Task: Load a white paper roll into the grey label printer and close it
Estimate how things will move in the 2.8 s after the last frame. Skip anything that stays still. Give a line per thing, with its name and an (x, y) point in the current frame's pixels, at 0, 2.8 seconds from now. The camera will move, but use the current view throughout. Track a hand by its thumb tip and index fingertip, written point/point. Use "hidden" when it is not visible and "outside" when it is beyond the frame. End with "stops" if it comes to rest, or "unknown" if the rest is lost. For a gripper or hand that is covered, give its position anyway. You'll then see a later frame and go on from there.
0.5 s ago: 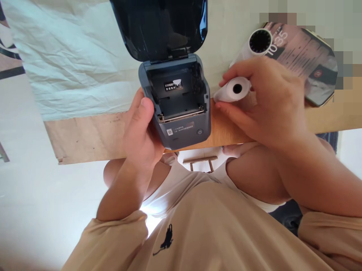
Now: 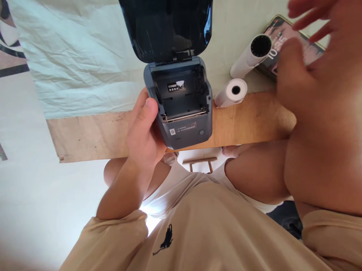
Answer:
grey label printer: (180, 102) (190, 112)
left hand: (142, 95)/(169, 89) (178, 119)/(169, 84)
right hand: (293, 51)/(287, 8) (209, 125)/(230, 137)

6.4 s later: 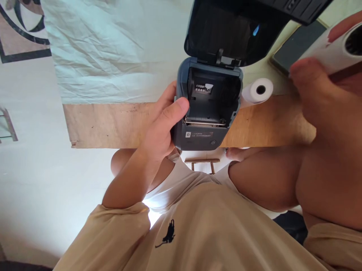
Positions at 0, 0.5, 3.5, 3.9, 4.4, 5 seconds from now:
white paper roll with small core: (257, 93) (257, 93) (210, 111) hidden hidden hidden
white paper roll with wide black core: (266, 83) (288, 63) stops
left hand: (182, 92)/(199, 84) (180, 91)/(199, 85) (202, 125)/(185, 74) (200, 115)/(195, 82) (200, 106)/(196, 93) (193, 80)/(195, 74)

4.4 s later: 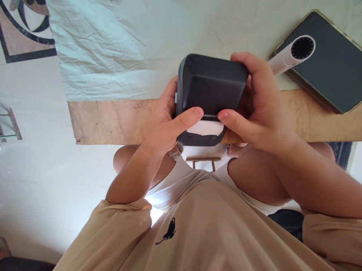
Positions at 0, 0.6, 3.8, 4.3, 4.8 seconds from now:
left hand: (202, 100)/(198, 87) (195, 73)/(197, 70) (191, 99)/(197, 83) stops

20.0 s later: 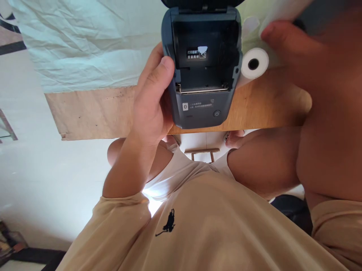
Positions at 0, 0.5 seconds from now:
left hand: (169, 49)/(196, 45) (167, 50)/(203, 47)

